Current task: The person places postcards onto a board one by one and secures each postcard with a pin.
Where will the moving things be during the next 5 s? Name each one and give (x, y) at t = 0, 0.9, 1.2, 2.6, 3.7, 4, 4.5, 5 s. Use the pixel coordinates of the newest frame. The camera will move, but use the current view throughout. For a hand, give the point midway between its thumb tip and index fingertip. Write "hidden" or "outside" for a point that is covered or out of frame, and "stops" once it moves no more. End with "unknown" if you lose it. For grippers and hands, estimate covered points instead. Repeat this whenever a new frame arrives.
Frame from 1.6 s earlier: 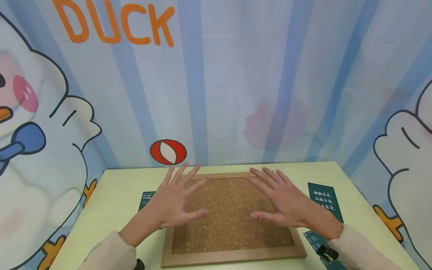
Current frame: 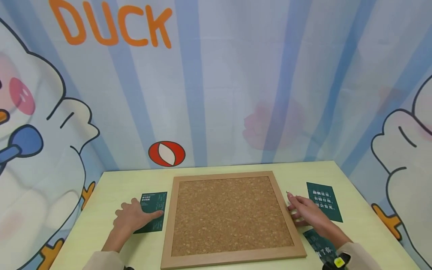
dark green postcard with small white text: (151, 211) (151, 212) (150, 212) (183, 198) (193, 199) stops
left hand: (153, 203) (152, 202) (153, 200) (183, 190) (193, 190) (193, 191) stops
right hand: (281, 193) (279, 202) stops

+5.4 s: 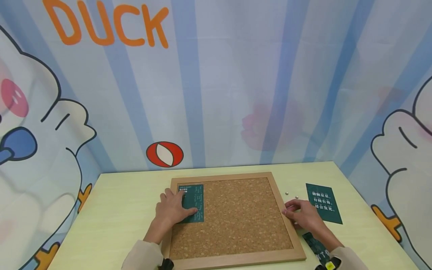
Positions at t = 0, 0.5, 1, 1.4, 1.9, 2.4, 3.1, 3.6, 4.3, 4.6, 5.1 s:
small silver thumbtack: hidden hidden (295, 201) (295, 201) (294, 203) (293, 202) (271, 191) (246, 183) (216, 182) (208, 183) (201, 187)
right hand: (278, 204) (278, 203) (288, 198) (289, 198) (287, 200) (287, 197) (267, 187) (243, 180) (215, 179) (208, 180) (202, 183)

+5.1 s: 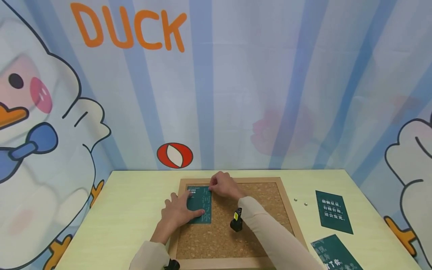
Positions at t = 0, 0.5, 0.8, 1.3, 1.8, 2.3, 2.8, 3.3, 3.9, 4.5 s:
right hand: (210, 184) (211, 184) (212, 183) (214, 183) (213, 182) (212, 183) (224, 177) (258, 174) (303, 189) (328, 201)

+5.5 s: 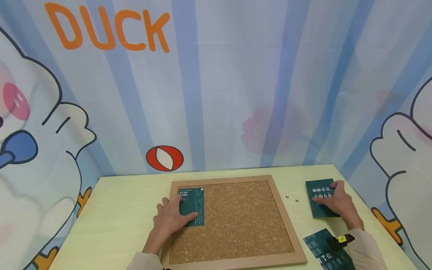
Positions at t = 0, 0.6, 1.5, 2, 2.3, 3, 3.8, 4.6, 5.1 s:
dark green postcard with three lines of white characters: (323, 198) (283, 186) (235, 200) (228, 204) stops
left hand: (191, 200) (191, 199) (191, 200) (191, 199) (191, 199) (208, 201) (230, 233) stops
right hand: (315, 188) (277, 177) (233, 189) (226, 194) (224, 194) (223, 194) (224, 195) (227, 192) (258, 179)

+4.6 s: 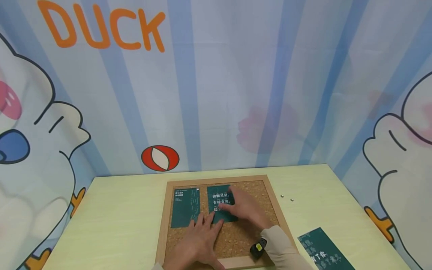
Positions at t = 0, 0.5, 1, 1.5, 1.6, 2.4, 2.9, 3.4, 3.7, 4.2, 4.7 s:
small silver thumbtack: (282, 196) (282, 196) (281, 196) (281, 196) (280, 195) (267, 187) (243, 186) (232, 189) (230, 188) stops
right hand: (223, 191) (254, 179) (277, 191) (275, 192) (274, 192) (264, 184) (241, 183) (230, 186) (228, 184) stops

